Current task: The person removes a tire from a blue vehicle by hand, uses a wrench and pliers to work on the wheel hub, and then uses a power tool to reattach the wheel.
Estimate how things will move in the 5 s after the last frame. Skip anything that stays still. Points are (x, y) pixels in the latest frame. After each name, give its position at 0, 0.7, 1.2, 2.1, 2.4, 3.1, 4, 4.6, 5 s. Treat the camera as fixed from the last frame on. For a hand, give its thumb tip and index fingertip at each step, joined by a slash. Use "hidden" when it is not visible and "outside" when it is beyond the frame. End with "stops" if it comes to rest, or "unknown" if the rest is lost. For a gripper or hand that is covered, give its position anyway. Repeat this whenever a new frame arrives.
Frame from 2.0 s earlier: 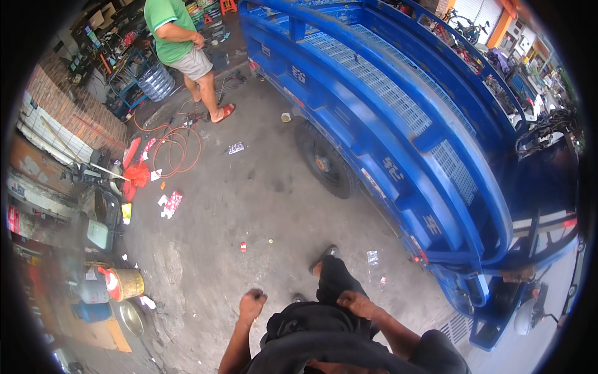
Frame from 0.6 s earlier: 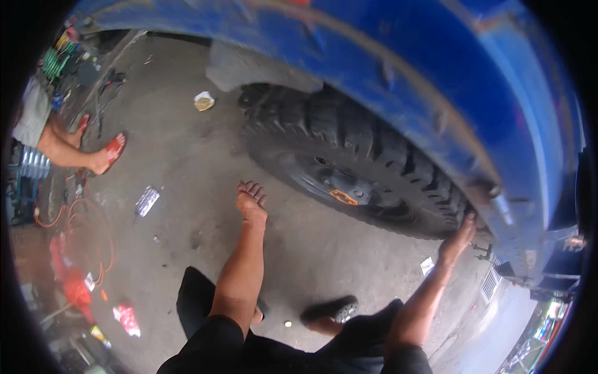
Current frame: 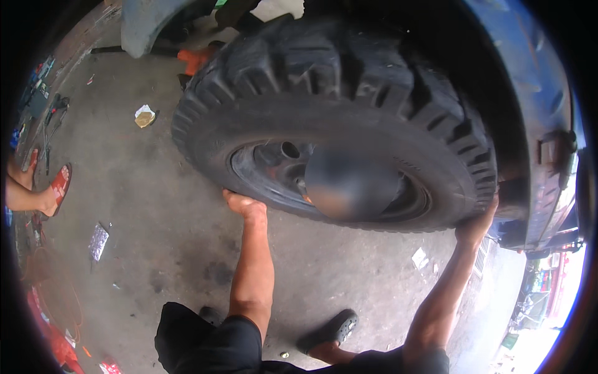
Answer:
black tire wheel with orange-trimmed hub cap: (332, 145) (346, 150) (373, 173) (401, 187) (428, 201) (407, 192) (391, 171) (390, 175) (396, 180)
left hand: (225, 182)/(234, 166) (190, 156)/(207, 141) (163, 84)/(183, 86) outside/(276, 2) (261, 12)/(247, 7) (377, 9)/outside (398, 9)/(356, 17) (355, 5)/outside (391, 13)/outside
right hand: (493, 192)/(482, 178) (460, 212)/(456, 199) (416, 214)/(408, 198) (374, 219)/(370, 206) (385, 228)/(376, 215) (365, 215)/(361, 199) (352, 199)/(338, 184) (358, 206)/(346, 191) (361, 210)/(351, 193)

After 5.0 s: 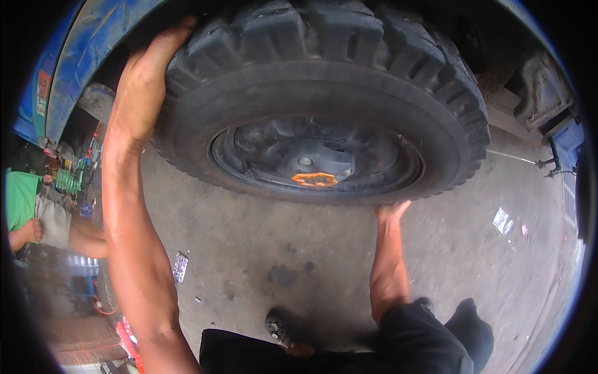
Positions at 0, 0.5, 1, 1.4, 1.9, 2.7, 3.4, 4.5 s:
black tire wheel with orange-trimmed hub cap: (319, 129) (328, 133) (312, 140) (313, 145) (325, 145) (221, 206) (283, 150) (318, 138)
left hand: (175, 31)/(189, 22) (170, 21)/(188, 9) (149, 48)/(167, 36) (150, 42)/(169, 33) (169, 29)/(189, 24) (202, 65)/(173, 65) (322, 137)/(277, 162) (330, 141)/(286, 155)
right hand: (411, 182)/(396, 166) (399, 182)/(386, 166) (414, 177)/(401, 160) (415, 176)/(399, 160) (420, 175)/(403, 159) (343, 135)/(315, 138) (350, 144)/(320, 145) (340, 151)/(312, 152)

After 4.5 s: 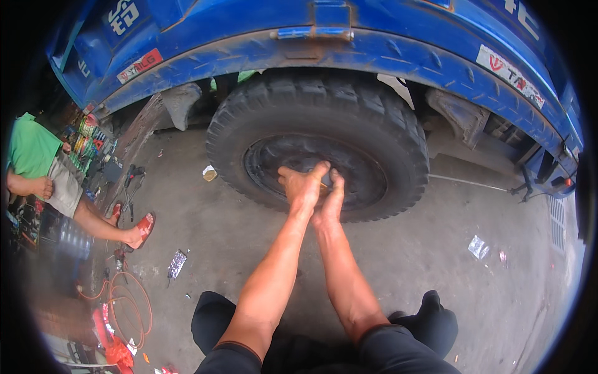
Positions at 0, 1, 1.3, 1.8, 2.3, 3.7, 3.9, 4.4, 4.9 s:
black tire wheel with orange-trimmed hub cap: (317, 154) (276, 172) (276, 172) (276, 172) hidden hidden hidden hidden hidden
left hand: (325, 164)/(293, 172) (196, 350)/(195, 347) outside (144, 372)/outside (128, 356)/(138, 365) (87, 195)/(92, 199) (94, 186)/(99, 190) (84, 176)/(88, 178) (89, 143)/(91, 147)
right hand: (332, 174)/(312, 175) outside outside (135, 297)/(150, 293) (124, 187)/(137, 186) (57, 140)/(69, 136) (68, 162)/(77, 161) (120, 153)/(125, 156) (144, 129)/(145, 135)

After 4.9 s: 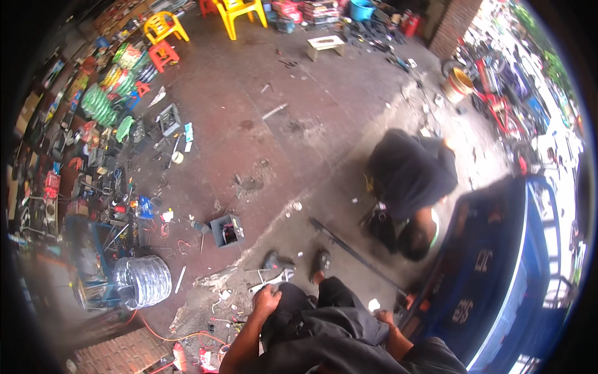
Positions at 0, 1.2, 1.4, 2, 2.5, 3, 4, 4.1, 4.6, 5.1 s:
flat metal pry bar: (275, 111) (275, 111) (275, 111) (281, 114) (259, 108) (264, 65) (310, 136) (311, 168) (304, 304) (343, 339)
left hand: (277, 294)/(270, 288) (211, 167)/(210, 169) (205, 137)/(202, 139) (201, 109)/(202, 108) (206, 101)/(207, 101) (237, 68)/(243, 73) (292, 116)/(294, 113) (301, 146)/(303, 141) (296, 272)/(298, 267) (336, 319)/(331, 310)
right hand: (374, 310)/(370, 311) (281, 126)/(281, 130) (263, 109)/(264, 115) (270, 129)/(271, 136) (260, 116)/(257, 119) (243, 71)/(242, 75) (199, 195)/(198, 198) (186, 192)/(187, 190) (195, 199)/(195, 198) (196, 304)/(197, 301)

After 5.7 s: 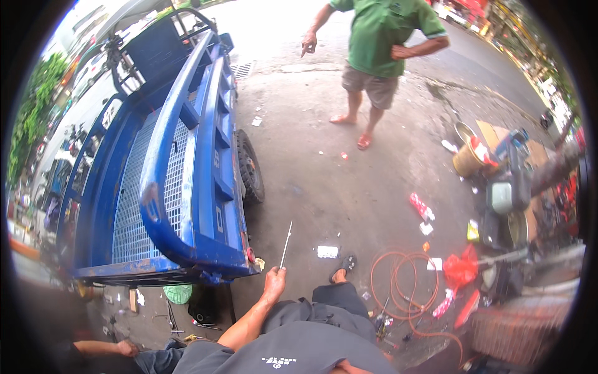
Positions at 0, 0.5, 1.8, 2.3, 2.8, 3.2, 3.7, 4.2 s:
flat metal pry bar: (285, 246) (273, 221) (269, 180) (262, 185) (258, 186) (251, 187) (254, 180) (248, 183)
left hand: (282, 270)/(282, 272) (277, 235)/(275, 239) (277, 182)/(274, 190) (273, 190)/(268, 192) (271, 195)/(266, 196) (261, 196)/(257, 197) (261, 187)/(262, 187) (251, 189)/(251, 192)
right hand: (375, 353)/(373, 353) (413, 186)/(413, 188) (278, 121)/(278, 123) (235, 133)/(231, 135) (225, 130)/(219, 134) stops

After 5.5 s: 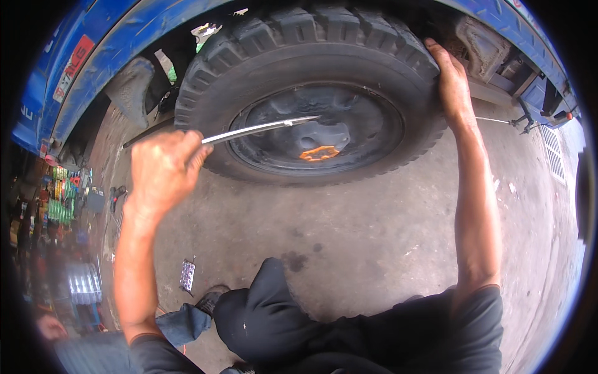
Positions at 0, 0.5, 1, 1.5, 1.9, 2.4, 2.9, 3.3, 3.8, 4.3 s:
flat metal pry bar: (256, 129) (279, 136) (286, 139) (238, 142) (228, 167) (232, 143) (242, 166) (238, 174) (241, 176) (237, 169)
left hand: (206, 148)/(192, 150) (230, 160)/(214, 162) (236, 159)/(221, 168) (193, 170)/(181, 173) (194, 196)/(181, 200) (197, 157)/(184, 157) (210, 199)/(201, 200) (208, 201)/(199, 204) (213, 207)/(206, 202) (204, 197)/(197, 195)
right hand: (435, 45)/(425, 40) (398, 17)/(399, 25) (402, 22)/(405, 30) (432, 55)/(422, 49) (455, 110)/(433, 110) (446, 104)/(427, 99) (448, 97)/(429, 94) (452, 65)/(432, 65) (450, 114)/(436, 118) (457, 89)/(439, 86)

